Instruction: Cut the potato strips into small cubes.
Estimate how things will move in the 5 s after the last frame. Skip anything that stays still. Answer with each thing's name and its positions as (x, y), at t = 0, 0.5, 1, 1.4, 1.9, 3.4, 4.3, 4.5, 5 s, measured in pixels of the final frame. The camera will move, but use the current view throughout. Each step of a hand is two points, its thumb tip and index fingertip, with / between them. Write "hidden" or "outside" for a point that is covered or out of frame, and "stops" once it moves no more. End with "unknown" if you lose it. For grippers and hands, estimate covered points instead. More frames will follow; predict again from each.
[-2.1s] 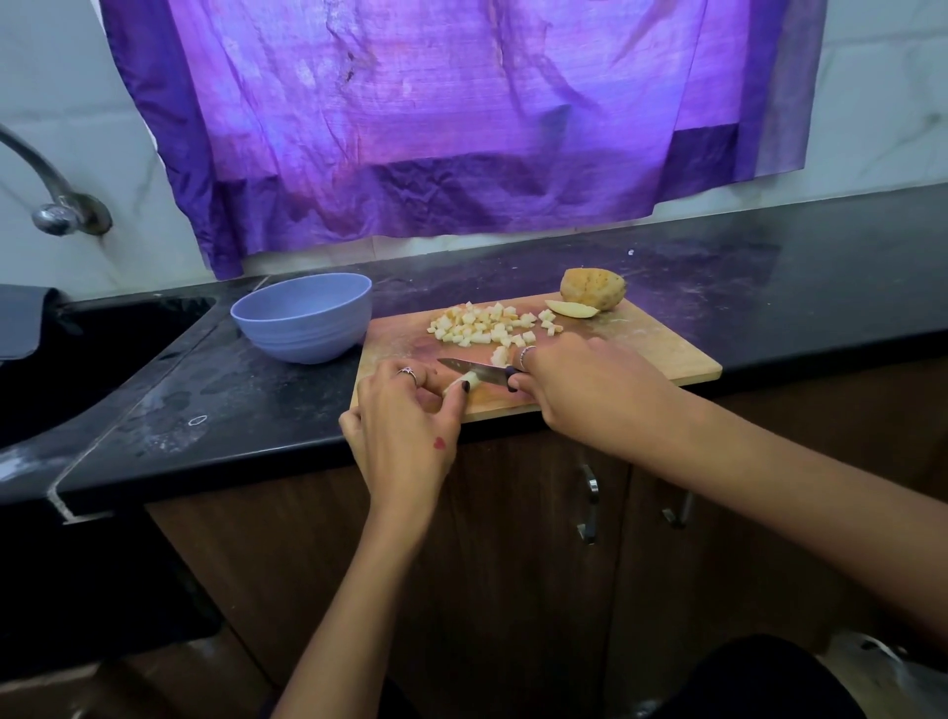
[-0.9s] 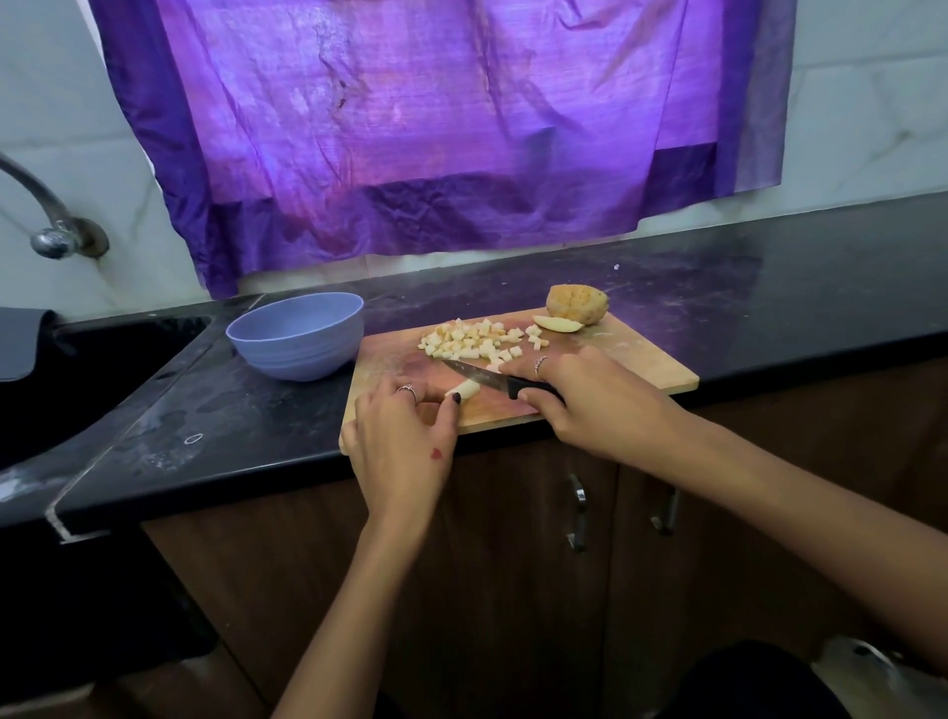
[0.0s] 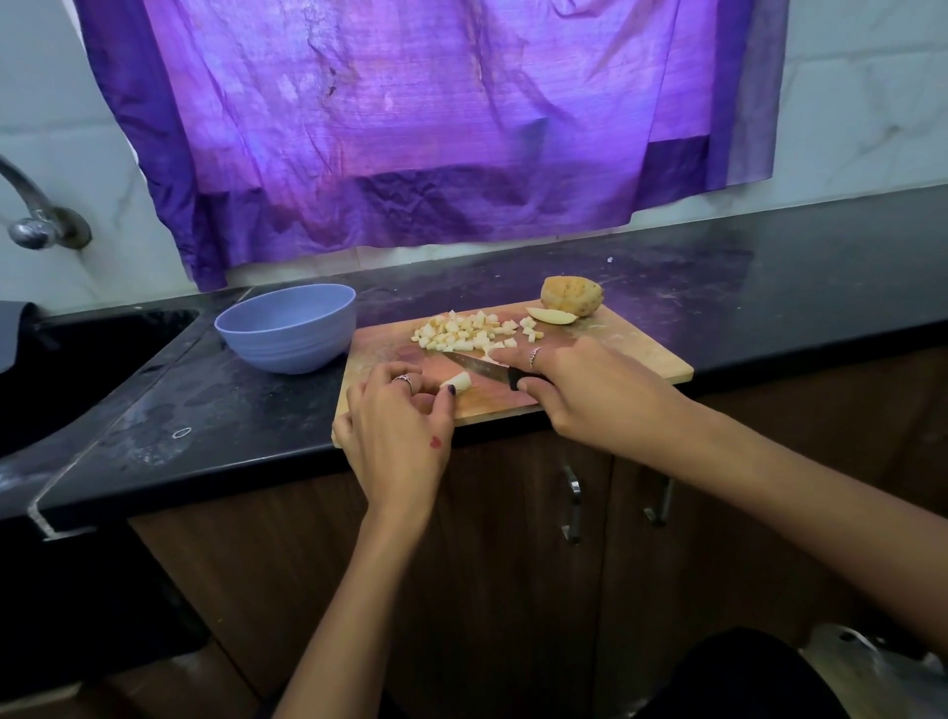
black-handled paring knife: (508, 377) (477, 378) (494, 381) (479, 385) (485, 385) (472, 397) (533, 357) (504, 329) (550, 299)
left hand: (445, 379)/(438, 387) (447, 379)/(444, 382) (449, 379)/(440, 387) (447, 379)/(442, 386) (447, 378)/(442, 388) (438, 387)/(443, 395) (412, 319)/(408, 320) (403, 319)/(405, 332) (400, 333)/(401, 317)
right hand: (515, 370)/(480, 338) (479, 373)/(457, 355) (497, 377)/(482, 360) (483, 379)/(458, 364) (489, 380)/(468, 359) (476, 403)/(457, 377) (550, 338)/(535, 326) (520, 310)/(512, 302) (571, 297)/(568, 297)

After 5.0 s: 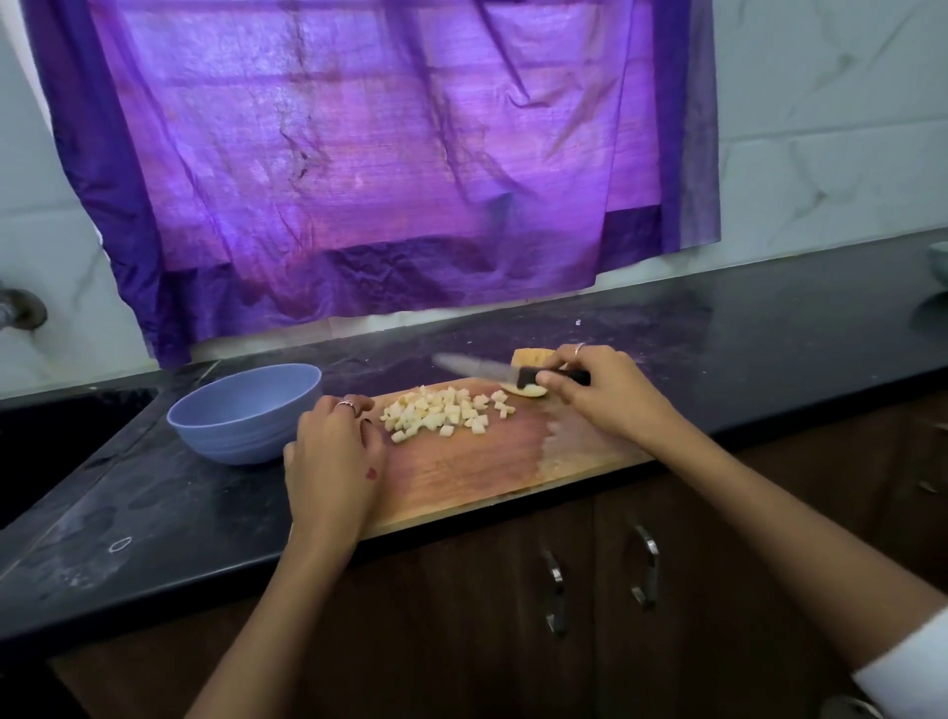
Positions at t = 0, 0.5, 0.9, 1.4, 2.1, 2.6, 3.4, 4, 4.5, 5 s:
black-handled paring knife: (518, 375) (569, 333) (572, 332) (571, 333) (548, 388) (502, 441) (485, 453) (510, 453) (472, 453) (503, 473)
potato wedge with skin: (524, 390) (531, 386) (535, 390) (505, 414) (449, 460) (440, 467) stops
left hand: (365, 418)/(367, 399) (538, 390)/(501, 392) (554, 384)/(519, 395) (514, 357)/(502, 376) (437, 452)/(434, 444) (433, 460)/(427, 468) stops
right hand: (539, 374)/(536, 373) (586, 345)/(579, 364) (593, 343)/(586, 360) (592, 347)/(584, 362) (572, 409)/(578, 411) (513, 443)/(495, 404) (492, 450)/(475, 425) (517, 456)/(492, 424) (476, 448)/(458, 418) (508, 468)/(488, 441)

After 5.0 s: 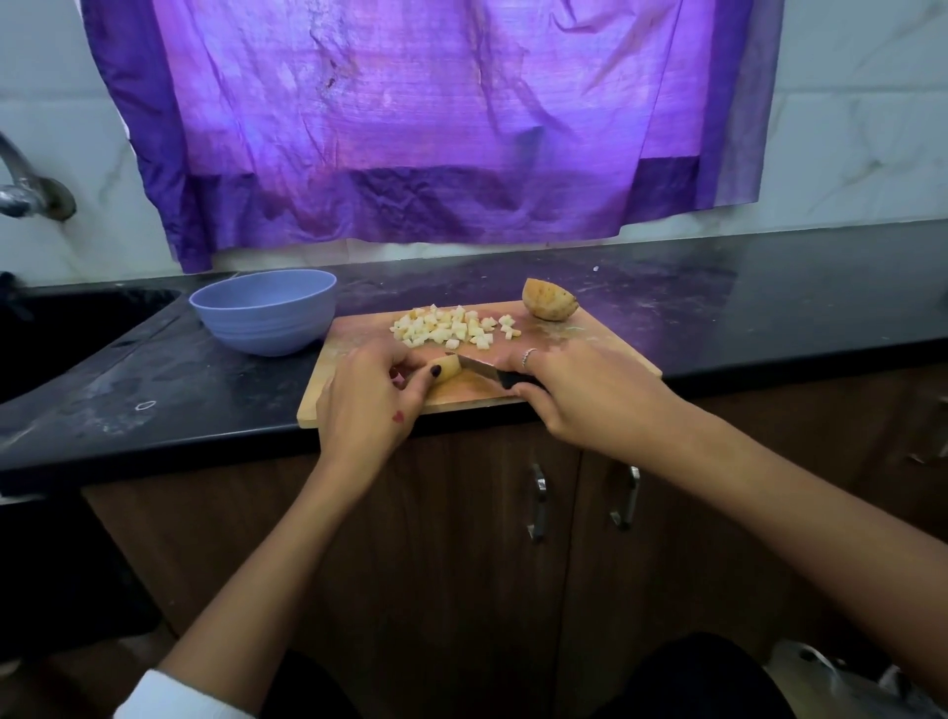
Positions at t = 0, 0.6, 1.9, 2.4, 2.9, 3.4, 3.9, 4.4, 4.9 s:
black-handled paring knife: (501, 377) (477, 363) (480, 359) (470, 361) (453, 372) (496, 381) (477, 362) (470, 367) (454, 375)
right hand: (506, 371)/(490, 348) (487, 363)/(469, 329) (491, 359)/(473, 331) (481, 357)/(458, 329) (459, 372)/(446, 344) (497, 379)/(471, 348) (487, 364)/(477, 339) (479, 362)/(467, 340) (455, 375)/(447, 355)

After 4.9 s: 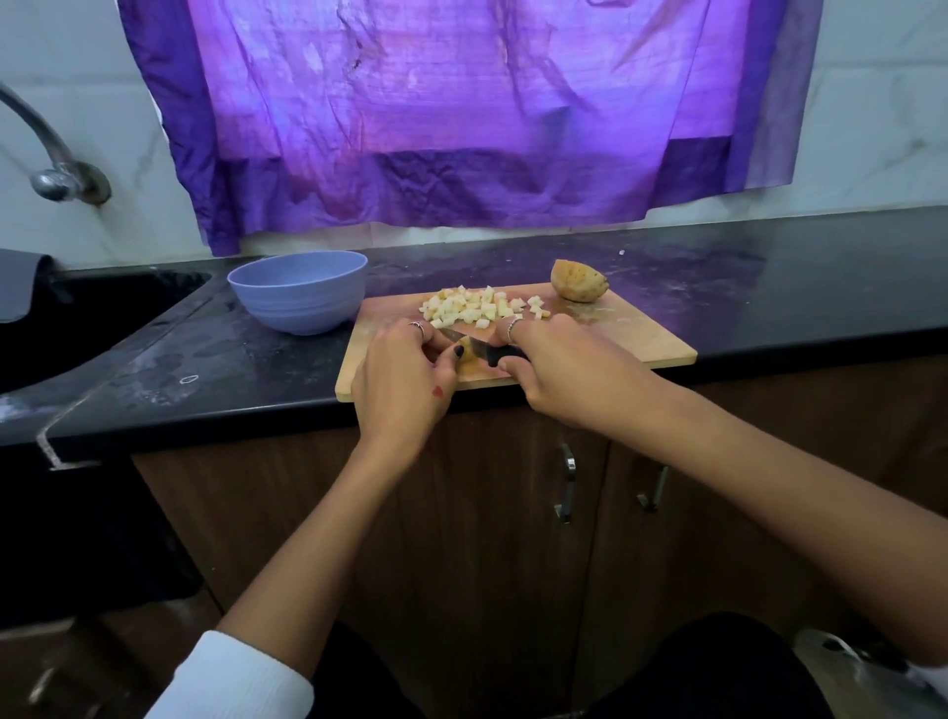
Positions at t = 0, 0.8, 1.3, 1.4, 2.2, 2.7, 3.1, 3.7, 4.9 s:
black-handled paring knife: (489, 351) (486, 344) (498, 366) (512, 367) (468, 352) (490, 342) (471, 353) (488, 349) (599, 351)
left hand: (457, 341)/(456, 344) (454, 340)/(454, 344) (453, 340)/(449, 346) (456, 342)/(451, 349) (440, 347)/(447, 348) (445, 347)/(444, 355) (440, 349)/(447, 350) (441, 345)/(442, 356) (443, 327)/(453, 309)
right hand: (490, 351)/(481, 332) (490, 337)/(483, 317) (500, 364)/(484, 336) (517, 360)/(503, 331) (472, 347)/(459, 329) (498, 338)/(484, 312) (472, 349)/(464, 329) (493, 352)/(477, 318) (631, 345)/(617, 337)

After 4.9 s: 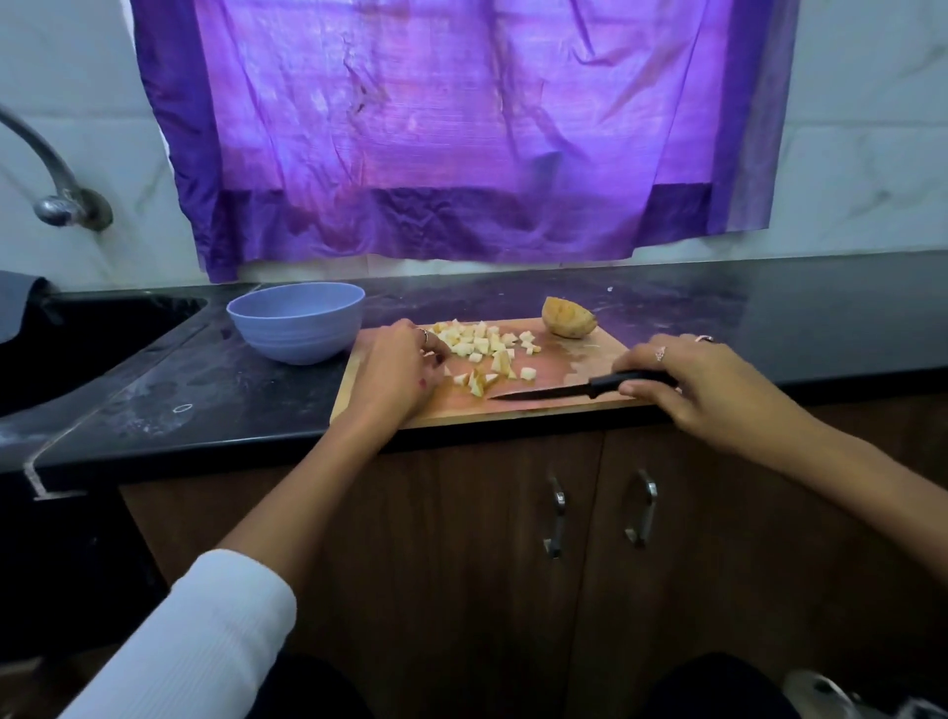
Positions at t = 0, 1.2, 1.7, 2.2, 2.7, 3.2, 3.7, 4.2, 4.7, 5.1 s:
black-handled paring knife: (588, 388) (537, 343) (544, 349) (542, 350) (616, 294) (625, 295) (631, 292) (617, 298) (540, 365) (529, 350)
large unpeeled potato chunk: (569, 317) (569, 317) (569, 317) (569, 317) (569, 317) (574, 317) (551, 297) (485, 370) (489, 364) (487, 359)
left hand: (439, 361)/(448, 344) (406, 350)/(421, 340) (408, 351)/(423, 342) (443, 355)/(430, 342) (581, 333)/(524, 289) (601, 332)/(559, 304) (582, 332)/(550, 284) (507, 394)/(495, 350) (524, 375)/(492, 340) (517, 362)/(481, 341)
right hand: (619, 384)/(606, 375) (559, 338)/(553, 327) (566, 341)/(563, 332) (563, 349)/(553, 332) (626, 326)/(627, 312) (639, 326)/(640, 307) (643, 323)/(644, 306) (623, 339)/(609, 322) (552, 352)/(550, 389) (532, 335)/(534, 376)

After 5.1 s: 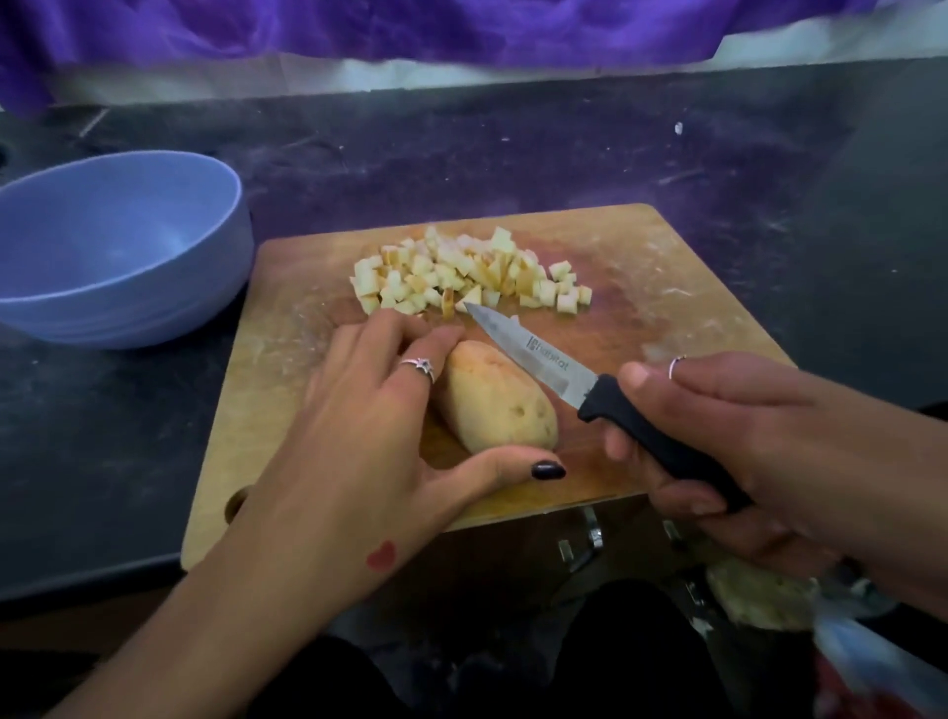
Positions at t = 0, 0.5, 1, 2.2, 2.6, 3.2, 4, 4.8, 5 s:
black-handled paring knife: (590, 394) (587, 389) (550, 376) (560, 394) (611, 436) (564, 443) (584, 420) (584, 415) (584, 411)
thin potato slice: hidden hidden hidden hidden hidden hidden (554, 373) (610, 359) (610, 359)
left hand: (573, 470)/(482, 318) (585, 484)/(478, 315) (560, 488)/(489, 311) (559, 452)/(486, 302) (562, 452)/(487, 295) (543, 439)/(488, 307) (549, 451)/(476, 306) (545, 446)/(486, 305) (543, 451)/(488, 312)
right hand: (599, 357)/(600, 466) (578, 343)/(623, 448) (540, 338)/(582, 404) (563, 349)/(580, 405) (575, 384)/(639, 490) (555, 403)/(587, 498) (596, 419)/(618, 457) (573, 351)/(609, 476) (569, 355)/(613, 472)

